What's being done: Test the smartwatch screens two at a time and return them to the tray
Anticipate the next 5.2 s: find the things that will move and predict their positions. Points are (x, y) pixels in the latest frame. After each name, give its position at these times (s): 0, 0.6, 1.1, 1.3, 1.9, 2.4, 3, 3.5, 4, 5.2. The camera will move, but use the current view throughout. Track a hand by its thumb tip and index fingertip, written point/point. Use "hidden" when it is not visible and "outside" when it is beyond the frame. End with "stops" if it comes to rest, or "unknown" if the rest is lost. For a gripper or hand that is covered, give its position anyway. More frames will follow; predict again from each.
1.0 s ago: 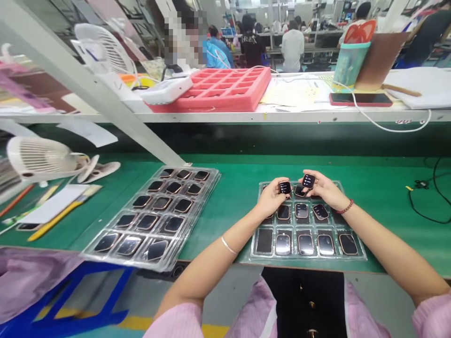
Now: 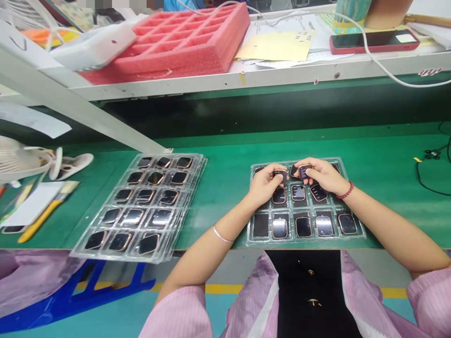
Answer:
rose-gold smartwatch with black screen: (305, 173) (305, 172) (303, 171) (304, 172) (304, 172) (303, 173) (302, 173) (302, 172) (302, 172) (296, 175)
right hand: (303, 173)/(295, 168) (303, 173)/(295, 168) (304, 178)/(292, 166) (303, 178)/(292, 168) (304, 179)/(293, 166) (304, 177)/(293, 168) (306, 182)/(291, 171) (303, 179)/(293, 168) (303, 181)/(291, 169) (298, 180)/(294, 168)

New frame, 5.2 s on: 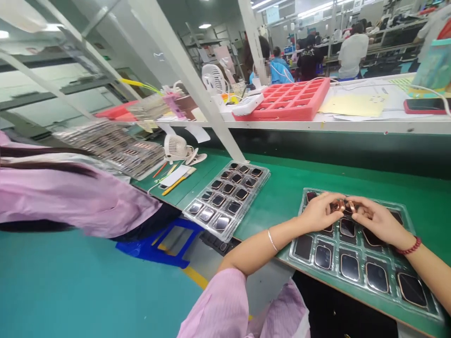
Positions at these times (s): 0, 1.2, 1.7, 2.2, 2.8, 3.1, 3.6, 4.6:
rose-gold smartwatch with black screen: (335, 207) (331, 201) (309, 238) (308, 240) stops
rose-gold smartwatch with black screen: (350, 207) (360, 206) (402, 240) (403, 246) (403, 246) (403, 246) hidden hidden
rose-gold smartwatch with black screen: (323, 256) (323, 256) (323, 256) (325, 253) (345, 206) (344, 207) (342, 207) (341, 210)
rose-gold smartwatch with black screen: (350, 267) (350, 267) (350, 267) (356, 264) (369, 207) (364, 211) (366, 211) (366, 216)
left hand: (343, 214)/(345, 198) (337, 206)/(336, 196) (312, 228)/(310, 230) (331, 256)/(327, 251) (346, 207)/(350, 195) (347, 208)/(347, 198) (342, 214)/(349, 203) (347, 215)/(347, 208)
right hand: (350, 213)/(345, 201) (355, 211)/(347, 198) (393, 230)/(391, 232) (350, 264)/(354, 265) (373, 212)/(361, 196) (366, 216)/(356, 202) (361, 215)/(354, 201) (360, 217)/(354, 208)

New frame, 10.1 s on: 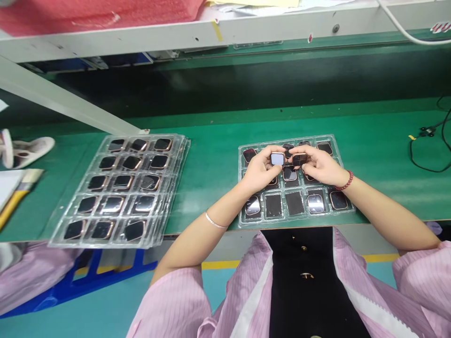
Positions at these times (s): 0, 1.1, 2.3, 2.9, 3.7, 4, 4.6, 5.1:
left hand: (282, 168)/(284, 152) (280, 169)/(284, 149) (285, 166)/(284, 152) (285, 159)/(283, 161) (285, 166)/(286, 153) (283, 169)/(285, 152) (285, 165)/(286, 149) (283, 159)/(288, 154)
right hand: (301, 168)/(287, 155) (301, 168)/(289, 153) (302, 168)/(290, 159) (296, 160)/(291, 162) (300, 168)/(292, 156) (299, 169)/(291, 155) (299, 169)/(293, 158) (296, 167)/(295, 163)

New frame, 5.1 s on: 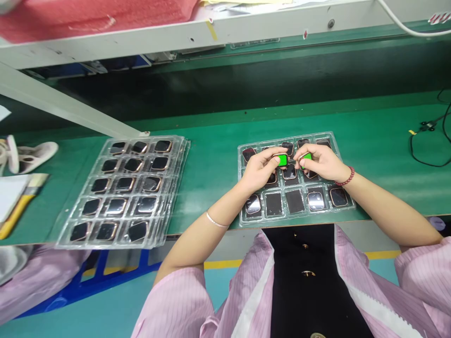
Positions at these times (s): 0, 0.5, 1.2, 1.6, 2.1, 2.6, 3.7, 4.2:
rose-gold smartwatch with black screen: (281, 161) (279, 159) (276, 157) (276, 151) (268, 145) (280, 157) stops
rose-gold smartwatch with black screen: (306, 158) (301, 156) (299, 155) (305, 144) (311, 139) (304, 152) stops
left hand: (283, 157)/(287, 152) (283, 165)/(286, 152) (280, 166)/(282, 147) (284, 166)/(281, 139) (258, 132)/(283, 148) (285, 166)/(286, 146) (284, 167)/(287, 151) (285, 164)/(287, 152)
right hand: (296, 165)/(294, 161) (300, 162)/(291, 153) (302, 166)/(287, 150) (300, 160)/(296, 131) (317, 124)/(301, 146) (297, 165)/(293, 148) (298, 166)/(293, 154) (297, 164)/(293, 154)

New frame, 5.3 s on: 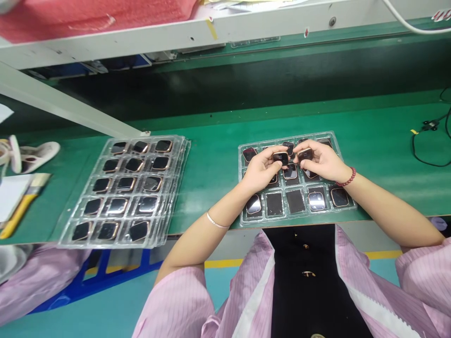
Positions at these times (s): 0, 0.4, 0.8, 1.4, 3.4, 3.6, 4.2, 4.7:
rose-gold smartwatch with black screen: (280, 159) (279, 159) (278, 160) (312, 297) (233, 194) (282, 156) (280, 160) (283, 152)
rose-gold smartwatch with black screen: (305, 155) (304, 156) (304, 158) (313, 145) hidden (310, 149) (306, 158) (304, 149)
right hand: (300, 165)/(294, 154) (300, 166)/(294, 153) (300, 163)/(294, 152) (319, 138)/(302, 133) (412, 190)/(341, 147) (307, 154)/(300, 137) (304, 165)/(294, 153) (306, 155)/(295, 136)

